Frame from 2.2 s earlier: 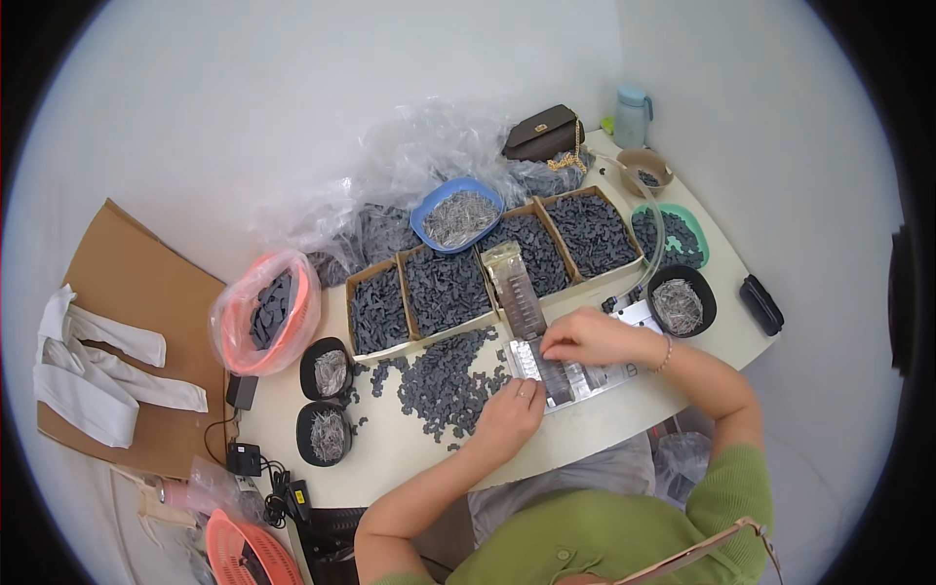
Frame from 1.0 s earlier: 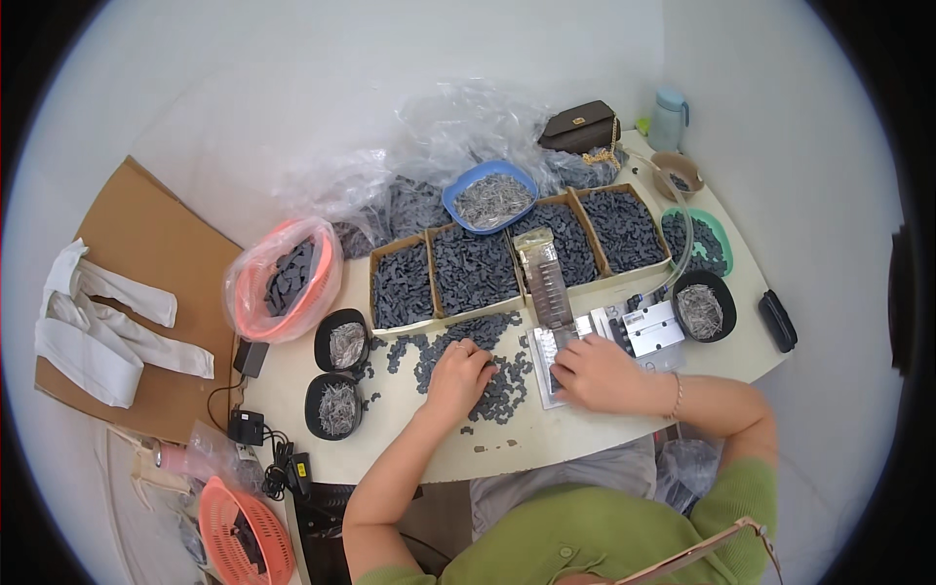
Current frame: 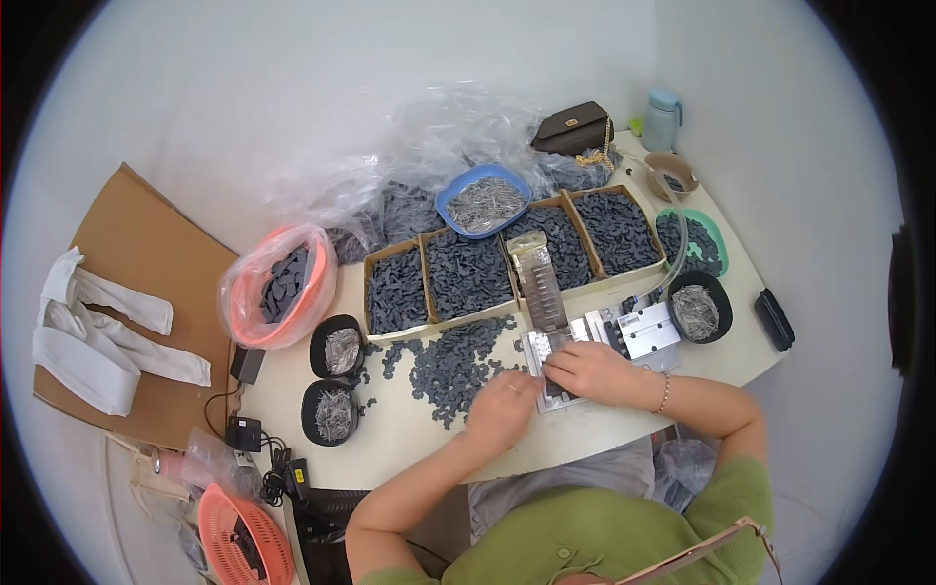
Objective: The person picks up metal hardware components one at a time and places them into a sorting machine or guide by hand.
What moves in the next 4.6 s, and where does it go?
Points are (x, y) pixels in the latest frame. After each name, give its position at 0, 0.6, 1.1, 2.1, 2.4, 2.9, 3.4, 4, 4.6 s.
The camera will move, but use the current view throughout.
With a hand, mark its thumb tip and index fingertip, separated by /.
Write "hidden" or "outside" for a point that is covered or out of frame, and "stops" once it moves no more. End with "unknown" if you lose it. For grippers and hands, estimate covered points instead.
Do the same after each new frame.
left hand: (528, 399)/(540, 380) (486, 370)/(483, 363) (542, 382)/(551, 367) (545, 352)/(541, 343) (545, 362)/(540, 343) (546, 375)/(543, 354) (345, 404)/(335, 394) (315, 412)/(312, 413) (559, 387)/(560, 381)
right hand: (565, 381)/(554, 371) (507, 366)/(502, 361) (555, 346)/(556, 337) (697, 260)/(697, 249) (693, 260)/(694, 254) (582, 325)/(572, 318) (548, 345)/(549, 339) (677, 297)/(675, 285) (699, 305)/(706, 301)

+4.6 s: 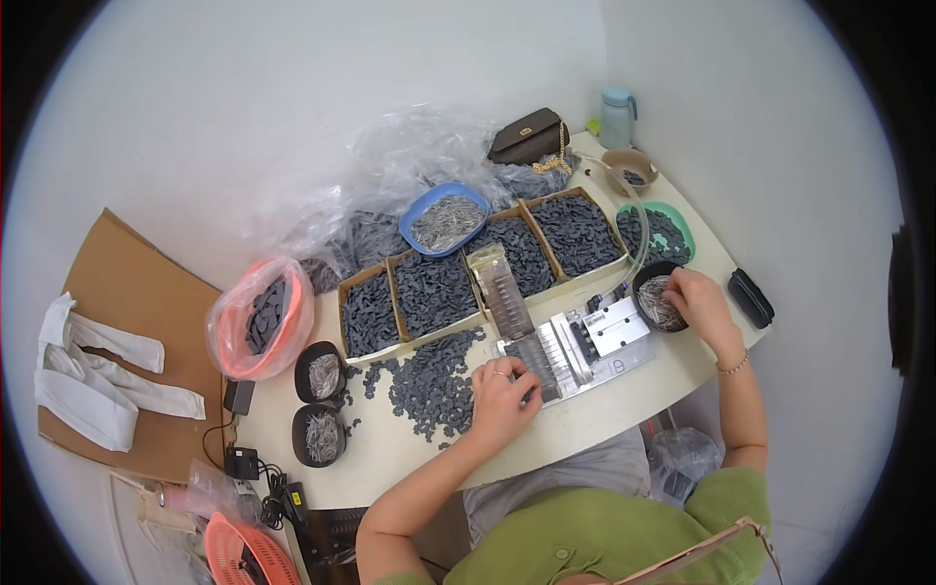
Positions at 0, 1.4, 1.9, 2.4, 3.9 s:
left hand: (534, 392)/(534, 386) (331, 380)/(329, 378) (329, 361)/(328, 364) (531, 381)/(531, 374) (546, 401)/(520, 347)
right hand: (668, 295)/(675, 289) (459, 240)/(454, 230) (457, 238)/(459, 229) (461, 211)/(467, 208) (549, 364)/(533, 342)

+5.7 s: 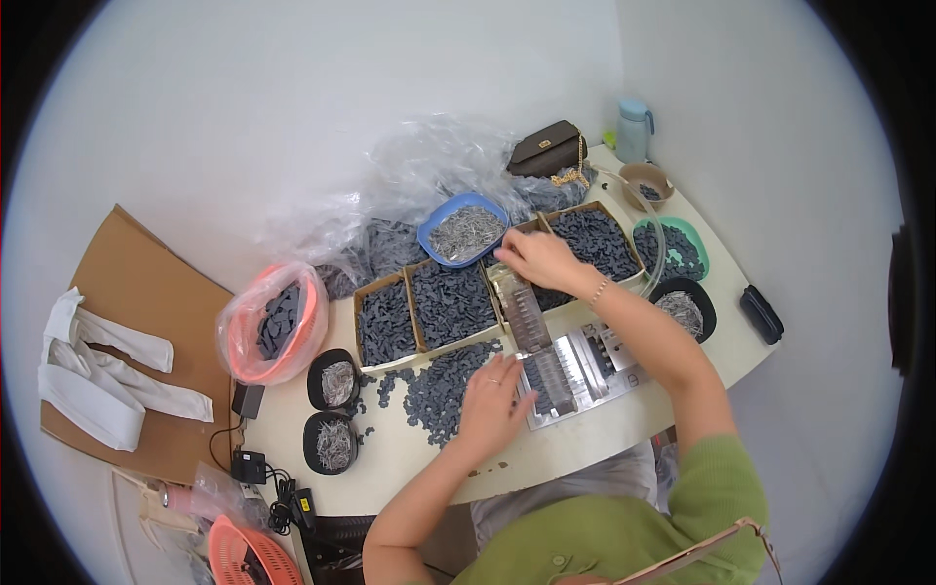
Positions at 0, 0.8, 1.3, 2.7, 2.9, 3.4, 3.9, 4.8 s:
hinged clear jig cover with taped end: (519, 306) (550, 382) (523, 302) stops
left hand: (526, 395)/(517, 361) (484, 384)/(490, 374) (542, 415)/(539, 400) (463, 352)/(469, 343) (536, 424)/(545, 407) (504, 416)/(516, 402) (445, 300)/(446, 295) (501, 385)/(505, 370)
right hand: (505, 254)/(512, 247) (572, 446)/(556, 433) (529, 283)/(522, 254) (575, 345)/(572, 339) (564, 374)/(556, 368) (561, 416)/(550, 402) (559, 382)/(551, 375) (545, 386)/(543, 380)

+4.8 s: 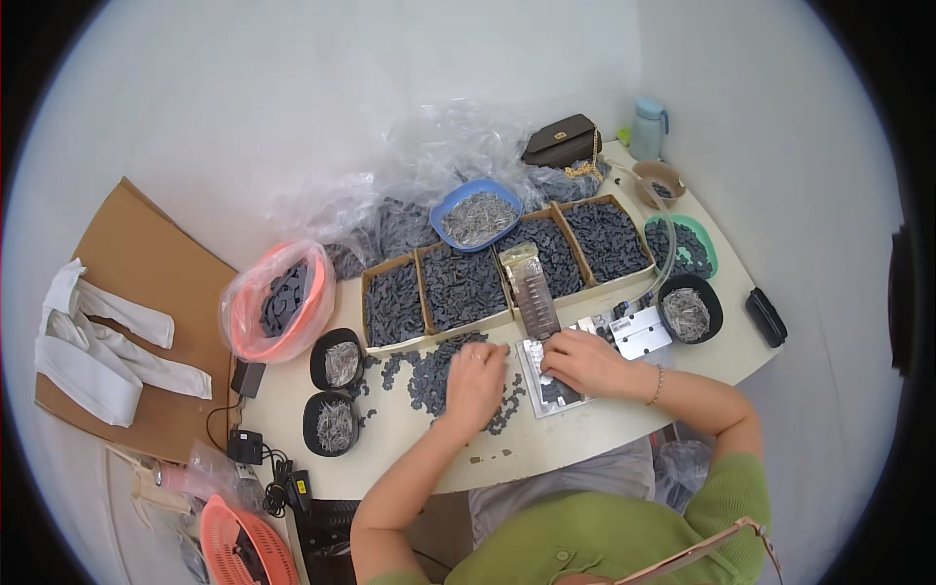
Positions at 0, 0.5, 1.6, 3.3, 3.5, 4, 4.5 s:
left hand: (506, 374)/(510, 358) (535, 383)/(540, 373) (528, 374)/(535, 362) (539, 371)/(535, 357) (538, 386)/(534, 370) (482, 357)/(484, 351) (538, 379)/(540, 371)
right hand: (550, 375)/(548, 370) (570, 374)/(555, 371) (564, 359)/(557, 356) (615, 294)/(614, 287) (683, 250)/(682, 240) (683, 260)/(681, 254) (612, 311)/(604, 294)

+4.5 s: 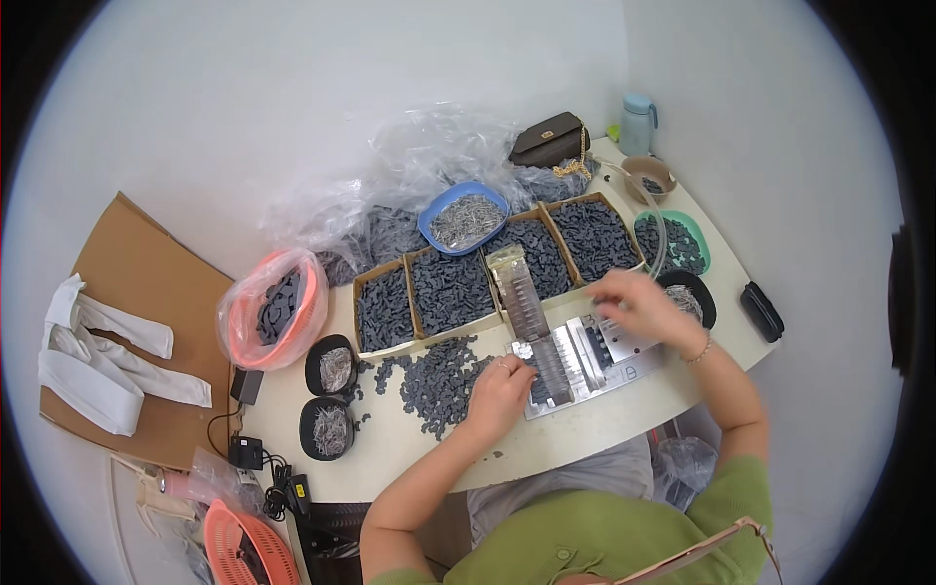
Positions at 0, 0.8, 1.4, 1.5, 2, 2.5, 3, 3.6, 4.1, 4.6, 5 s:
left hand: (531, 380)/(532, 372) (487, 362)/(488, 352) (519, 382)/(532, 364) (510, 385)/(523, 369) (330, 419)/(325, 418) (327, 428)/(322, 426) (366, 416)/(364, 418) (541, 392)/(539, 383) (343, 369)/(339, 366) (355, 361)/(351, 368) (544, 388)/(543, 383)
right hand: (604, 310)/(595, 293) (551, 365)/(552, 356) (547, 349)/(549, 345) (541, 352)/(541, 348) (613, 323)/(601, 311) (687, 310)/(687, 306) (574, 387)/(575, 382) (584, 405)/(567, 388) (518, 254)/(515, 246) (476, 238)/(476, 230) (474, 230)/(471, 225)

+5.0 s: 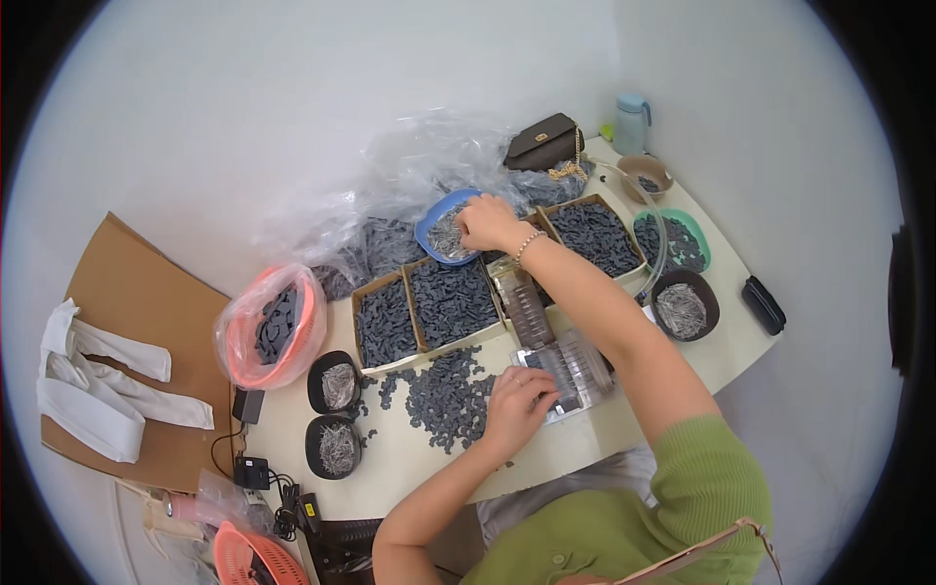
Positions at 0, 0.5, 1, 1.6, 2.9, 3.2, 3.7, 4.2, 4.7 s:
hinged clear jig cover with taped end: (522, 304) (522, 304) (522, 304) (522, 304) (522, 304) (522, 304) (522, 304) (546, 359) (554, 379)
left hand: (552, 395)/(550, 389) (555, 412)/(548, 381) (553, 399)/(533, 358) (565, 404)/(541, 354) (560, 424)/(554, 382) (546, 420)/(533, 378) (556, 417)/(538, 368) (525, 428)/(523, 404) (505, 405)/(494, 380)
right hand: (473, 238)/(469, 233) (508, 285)/(512, 283) (557, 366)/(550, 354) (569, 375)/(557, 352) (574, 383)/(562, 372) (562, 390)/(562, 379) (492, 227)/(496, 222) (559, 369)/(551, 357) (578, 446)/(560, 435)

